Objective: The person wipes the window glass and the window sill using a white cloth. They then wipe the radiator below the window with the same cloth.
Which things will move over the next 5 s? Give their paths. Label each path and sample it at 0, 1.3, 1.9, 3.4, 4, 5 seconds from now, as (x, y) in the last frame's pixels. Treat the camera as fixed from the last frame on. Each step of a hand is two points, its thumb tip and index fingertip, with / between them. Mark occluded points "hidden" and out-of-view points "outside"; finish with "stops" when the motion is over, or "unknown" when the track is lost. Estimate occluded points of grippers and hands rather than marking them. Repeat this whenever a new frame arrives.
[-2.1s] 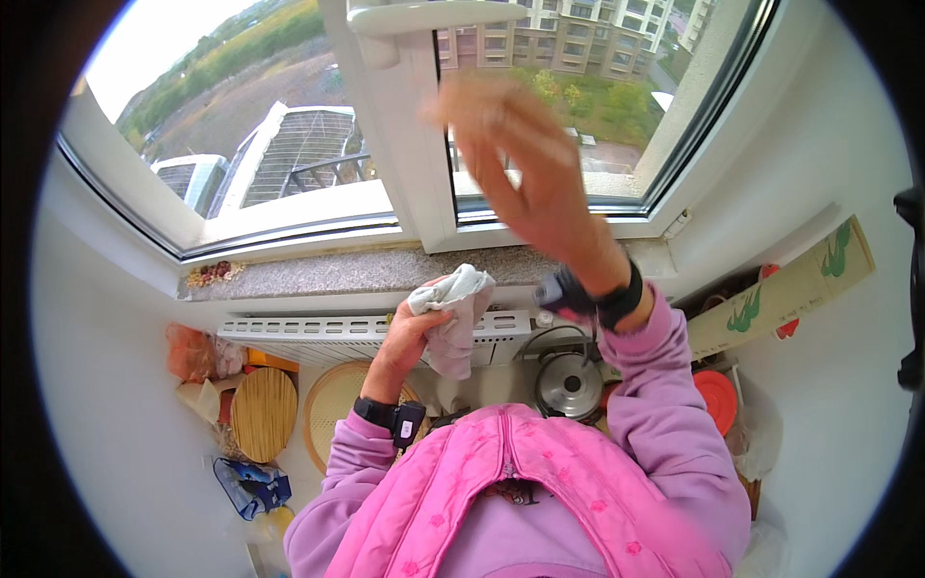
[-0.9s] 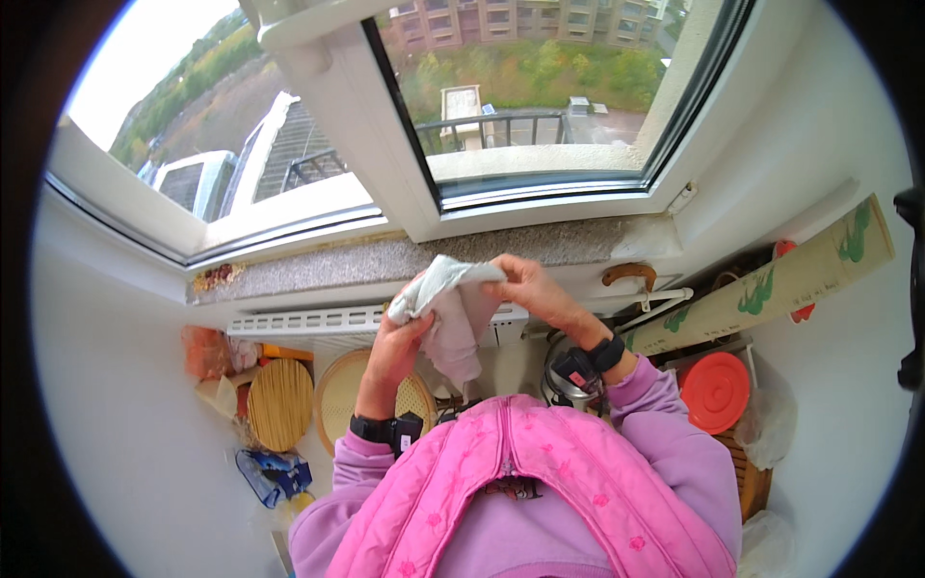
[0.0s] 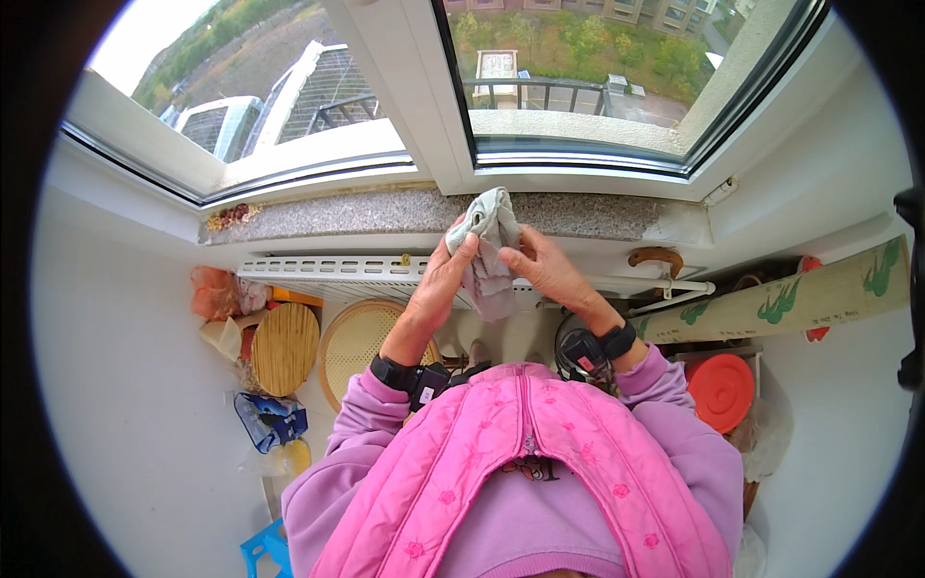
white cloth: (488, 243) (472, 256) (495, 273) (467, 284) (468, 298) (558, 264)
left hand: (472, 236)/(472, 217) (464, 254)/(468, 239) (472, 268)/(474, 248) (454, 263)/(467, 261) (463, 282)/(479, 271) (462, 269)/(479, 255)
right hand: (499, 253)/(496, 233) (515, 240)/(512, 210) (518, 237)/(521, 229) (499, 300)/(490, 288) (502, 279)/(493, 248) (585, 255)/(578, 243)

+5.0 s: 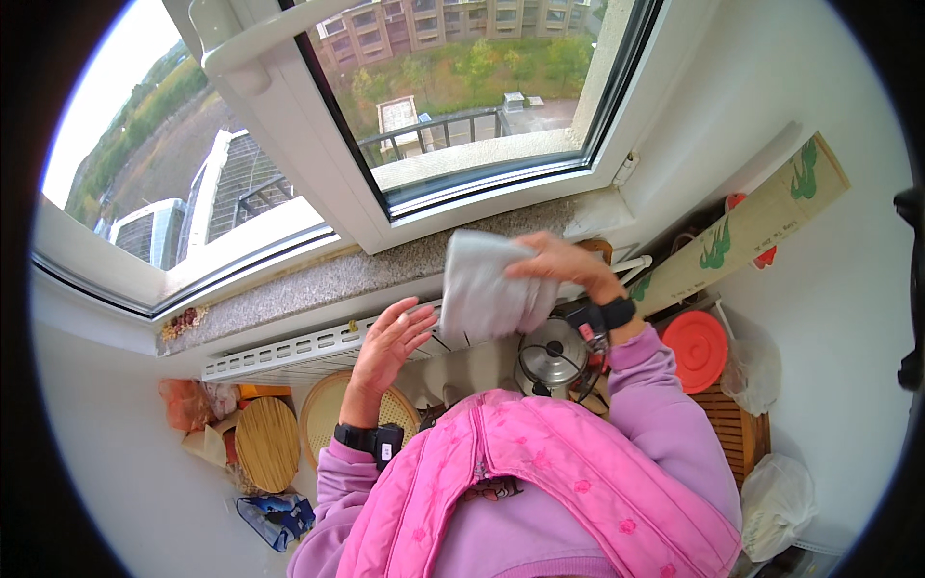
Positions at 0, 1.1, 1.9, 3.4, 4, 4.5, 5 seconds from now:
white cloth: (488, 286) (414, 209) (592, 169) (299, 107) (314, 89) (429, 72) (216, 99)
left hand: (403, 318)/(416, 301) (360, 374)/(368, 362) (359, 374)/(367, 364) (350, 403)/(356, 392) (350, 405)/(355, 396) (347, 399)/(353, 389) (350, 391)/(356, 382)
right hand: (510, 270)/(502, 262) (411, 235)/(405, 214) (586, 180)/(596, 176) (286, 114)/(309, 87) (307, 111)/(317, 88) (425, 83)/(433, 65) (268, 77)/(201, 54)

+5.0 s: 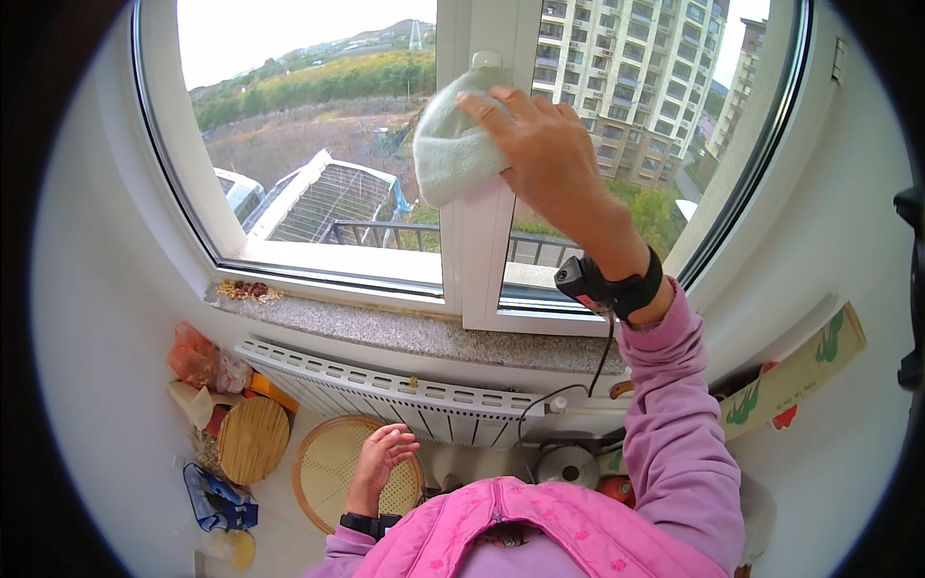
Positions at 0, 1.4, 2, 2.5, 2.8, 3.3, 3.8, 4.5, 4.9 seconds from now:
white cloth: (460, 142) (465, 156) (494, 74) (515, 156) (449, 148) (465, 84) (511, 154) (615, 93) (542, 130)
right hand: (501, 153)/(472, 101) (514, 137)/(484, 93) (524, 102)/(531, 59) (551, 159)/(526, 105) (500, 136)/(472, 92) (497, 97)/(494, 73) (540, 151)/(530, 111) (585, 90)/(592, 88) (561, 148)/(565, 111)

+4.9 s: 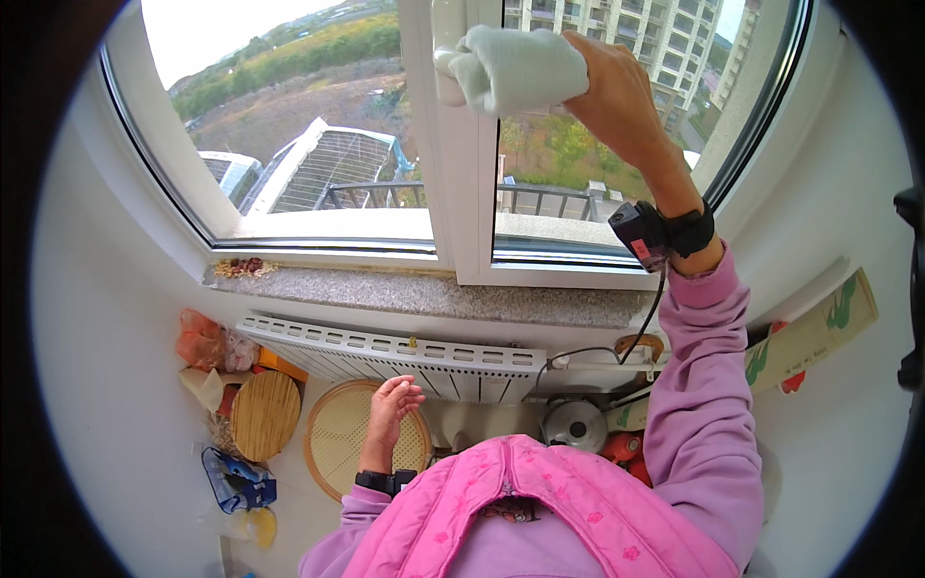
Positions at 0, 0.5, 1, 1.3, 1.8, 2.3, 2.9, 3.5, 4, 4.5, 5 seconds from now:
white cloth: (517, 69) (622, 7) (420, 73) (418, 31) (465, 103) (626, 45) (582, 21) (499, 217) (568, 277) (661, 248) hidden
left hand: (404, 383)/(410, 379) (397, 396)/(403, 391) (397, 397)/(404, 393) (400, 397)/(406, 392) (403, 401)/(409, 397) (391, 408)/(398, 403) (397, 401)/(402, 397) (415, 388)/(421, 385) (418, 386)/(424, 383) (429, 378)/(435, 375) (419, 376)/(423, 372)
right hand: (541, 88)/(542, 48) (595, 15)/outside (477, 66)/(453, 23) (451, 36)/(465, 16) (514, 97)/(465, 58) (638, 69)/(649, 27) (622, 27)/outside (520, 227)/(510, 200) (585, 278)/(580, 265) (665, 257)/(670, 244) unknown

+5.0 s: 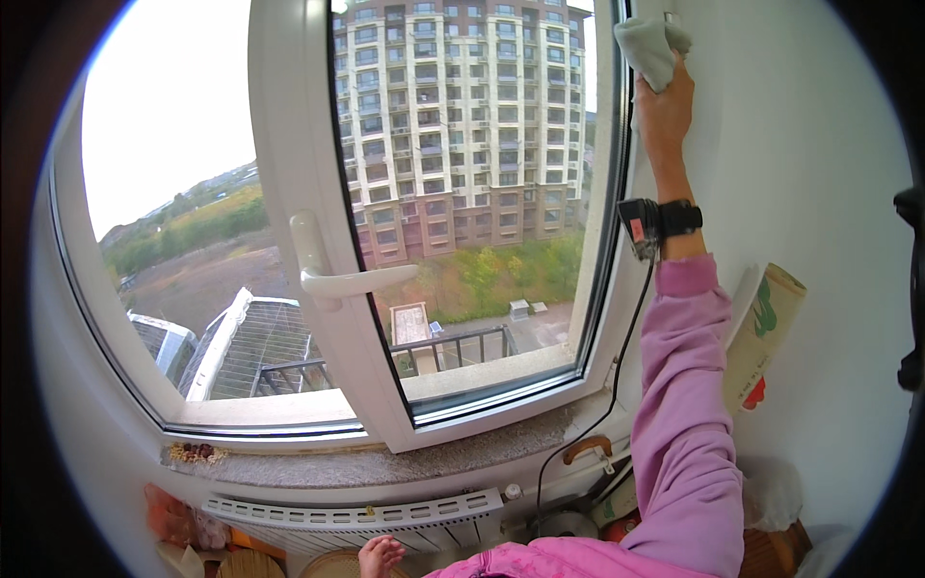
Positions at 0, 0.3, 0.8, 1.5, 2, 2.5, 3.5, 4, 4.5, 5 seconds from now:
white cloth: (650, 46) (522, 24) outside (540, 172) (593, 286) (570, 379) (421, 422) (368, 383) (408, 452) (517, 427)
left hand: (385, 539)/(389, 534) (380, 541)/(383, 536) (388, 545)/(393, 540) (383, 551)/(387, 547) (385, 555)/(391, 553) (389, 561)/(395, 559) outside/(421, 576) outside stops
right hand: (627, 76)/(662, 56) (490, 59)/(536, 11) outside (622, 60)/(623, 41) (592, 309)/(602, 279) (576, 394)/(579, 381) (431, 436)/(423, 415) (393, 389)/(366, 371) (418, 450)/(403, 444) (532, 422)/(515, 414)

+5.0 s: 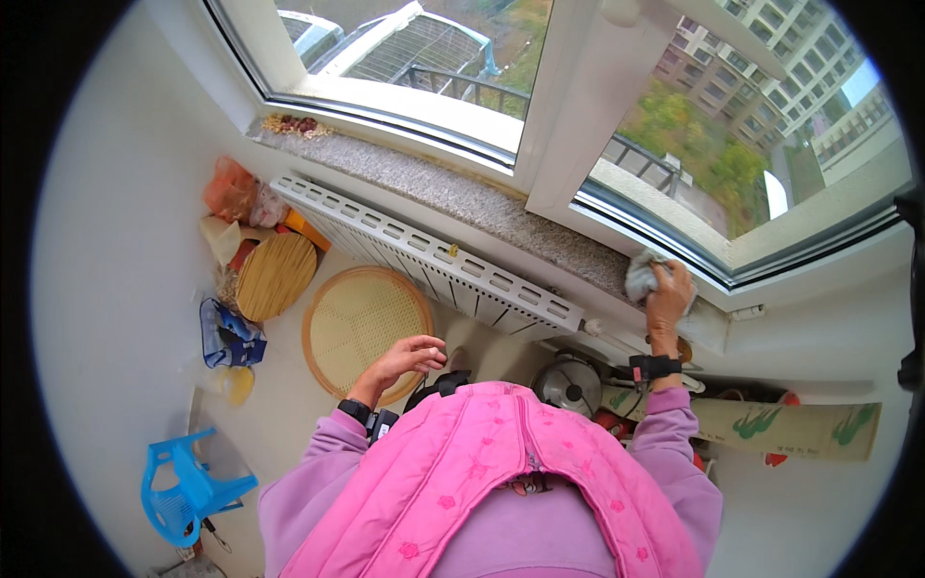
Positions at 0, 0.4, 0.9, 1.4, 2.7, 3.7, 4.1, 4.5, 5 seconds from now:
white cloth: (647, 276) (741, 310) (707, 294) (603, 242) (617, 180) (661, 142) (638, 110) (593, 210) (721, 250)
left hand: (435, 351)/(442, 346) (439, 351)/(446, 346) (440, 348)/(449, 344) (441, 349)/(450, 344) (451, 370)/(461, 362) (450, 379)/(461, 369) (447, 378)/(459, 367) (450, 378)/(464, 366) (444, 387)/(459, 372)
right hand: (662, 284)/(656, 264) (740, 324)/(747, 317) (714, 285)/(715, 284) (609, 227)/(612, 223) (628, 151)/(620, 154) (650, 163)/(670, 141) (647, 145)/(654, 96) (618, 227)/(605, 199) (719, 259)/(734, 240)

